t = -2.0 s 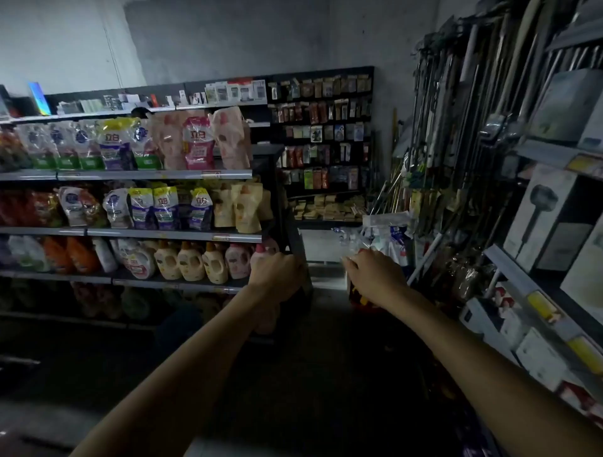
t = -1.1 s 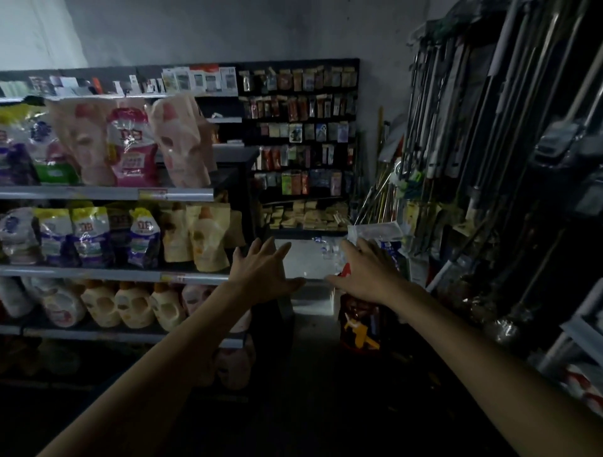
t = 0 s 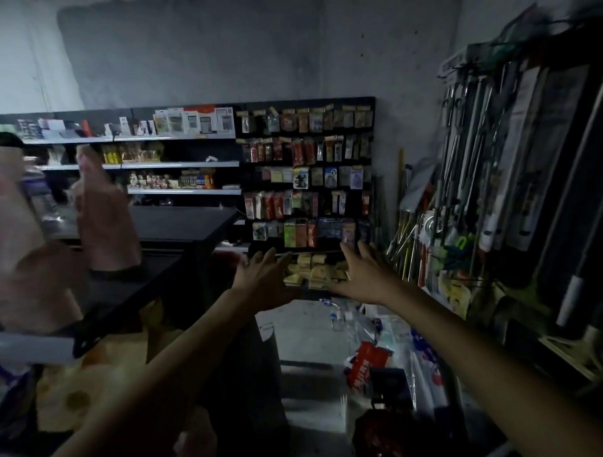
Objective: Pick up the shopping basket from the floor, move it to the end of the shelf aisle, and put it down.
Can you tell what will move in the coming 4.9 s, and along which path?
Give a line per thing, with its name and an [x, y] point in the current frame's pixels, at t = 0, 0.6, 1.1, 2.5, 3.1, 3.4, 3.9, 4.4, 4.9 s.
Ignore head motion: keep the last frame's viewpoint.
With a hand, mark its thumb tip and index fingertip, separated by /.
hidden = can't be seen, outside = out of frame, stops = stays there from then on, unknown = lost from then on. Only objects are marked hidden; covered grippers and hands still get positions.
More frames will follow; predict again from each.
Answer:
left hand: [305, 291]/[290, 249] [303, 238]/[295, 213] [307, 205]/[301, 188] [289, 171]/[285, 163] [253, 183]/[245, 177] [220, 187]/[213, 182] [178, 193]/[178, 196] [132, 196]/[130, 193] [93, 199]/[79, 199]
right hand: [323, 284]/[343, 240] [308, 232]/[326, 209] [319, 201]/[331, 187] [296, 168]/[300, 161] [259, 180]/[257, 176] [228, 188]/[223, 182] [186, 190]/[193, 192] [149, 191]/[141, 191] [98, 199]/[91, 197]

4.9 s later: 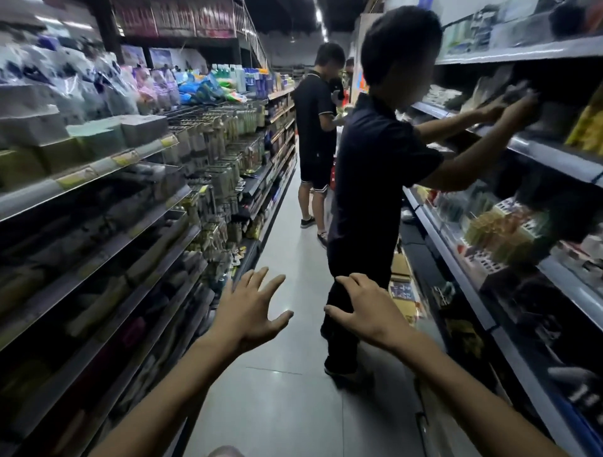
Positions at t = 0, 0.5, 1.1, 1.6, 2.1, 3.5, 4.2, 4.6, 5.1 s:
left hand: [291, 311]/[283, 272] [273, 222]/[266, 206] [272, 179]/[266, 173] [265, 161]/[261, 155] [275, 146]/[272, 141] [280, 126]/[278, 125] [294, 130]/[293, 129] [298, 128]/[298, 127] [302, 119]/[301, 118]
right hand: [325, 306]/[338, 275] [290, 220]/[300, 206] [285, 190]/[293, 180] [278, 168]/[285, 163] [286, 152]/[291, 149] [286, 125]/[289, 125] [294, 127]/[297, 128] [302, 127]/[307, 128] [313, 122]/[316, 122]

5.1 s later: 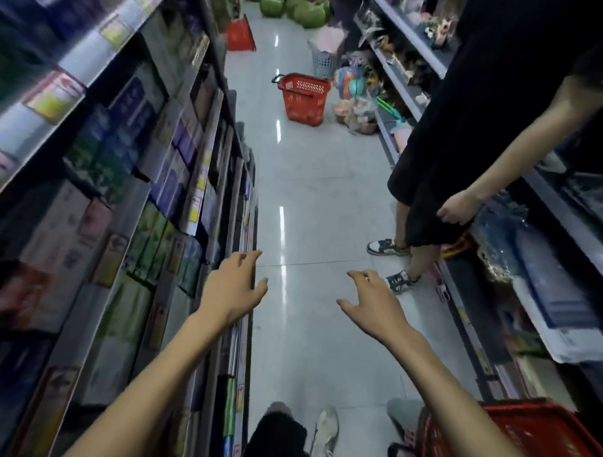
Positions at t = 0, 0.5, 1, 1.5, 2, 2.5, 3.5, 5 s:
red shopping basket with black handles: [304, 98] [304, 98] [304, 98] [304, 98] [304, 98] [304, 98] [304, 98] [325, 52]
left hand: [266, 278]/[258, 250] [261, 164]/[254, 152] [273, 82]/[267, 75] [291, 34]/[283, 28] [281, 17]/[274, 14] [282, 7]/[278, 6] [286, 64]/[284, 62] [323, 26]/[325, 22]
right hand: [340, 297]/[351, 270] [319, 173]/[327, 160] [317, 93]/[328, 84] [324, 44]/[333, 38] [307, 22]/[314, 19] [309, 13]/[316, 11] [314, 70]/[322, 71] [339, 40]/[343, 43]

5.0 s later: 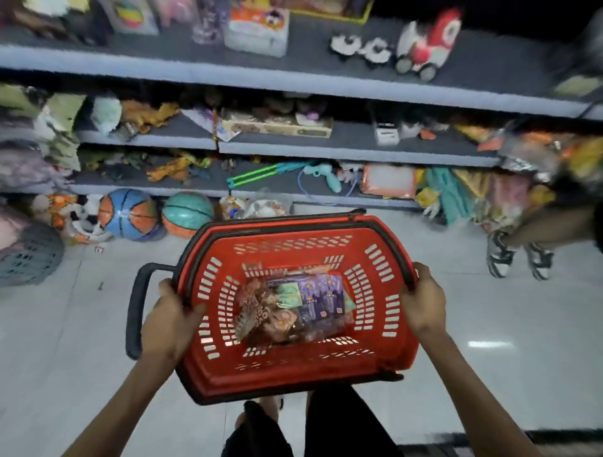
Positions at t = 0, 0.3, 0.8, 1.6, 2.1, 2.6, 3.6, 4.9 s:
red shopping basket with black handles: [297, 306] [398, 298] outside outside outside outside outside outside
left hand: [204, 304]/[179, 294] [311, 235]/[294, 213] outside outside outside outside outside outside
right hand: [397, 280]/[404, 271] [563, 349]/[584, 332] outside outside outside outside outside outside

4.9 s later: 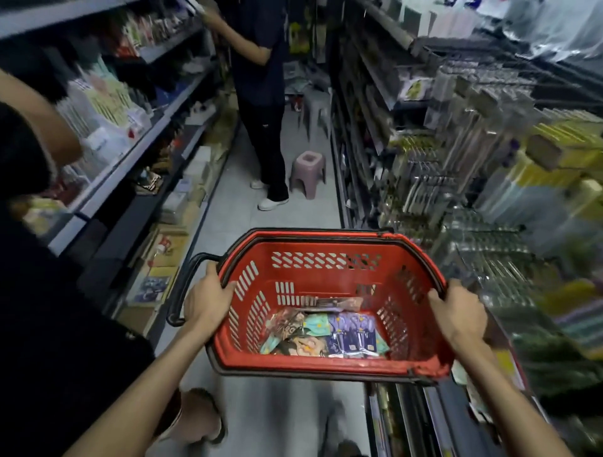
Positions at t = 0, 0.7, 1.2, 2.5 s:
red shopping basket with black handles: [325, 306] [312, 160] [300, 118] [274, 73]
left hand: [235, 280]/[218, 273] [254, 150]/[242, 147] [256, 110]/[248, 107] [243, 74]/[236, 71]
right hand: [436, 292]/[448, 299] [372, 147]/[379, 150] [348, 109]/[353, 112] [303, 64]/[306, 65]

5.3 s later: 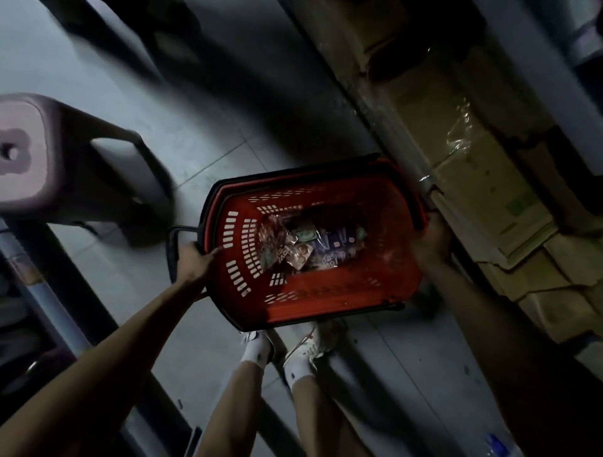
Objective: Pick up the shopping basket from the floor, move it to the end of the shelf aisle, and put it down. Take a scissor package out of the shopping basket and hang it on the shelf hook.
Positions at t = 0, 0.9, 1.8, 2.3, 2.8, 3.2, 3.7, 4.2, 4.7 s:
red shopping basket with black handles: [311, 243] [352, 274] [390, 336] [342, 309] [316, 295] [291, 320] stops
left hand: [227, 245]/[213, 253] [276, 262]/[261, 252] [271, 441]/[251, 403] unknown
right hand: [402, 229]/[419, 216] [437, 291]/[446, 286] outside/[504, 455] unknown

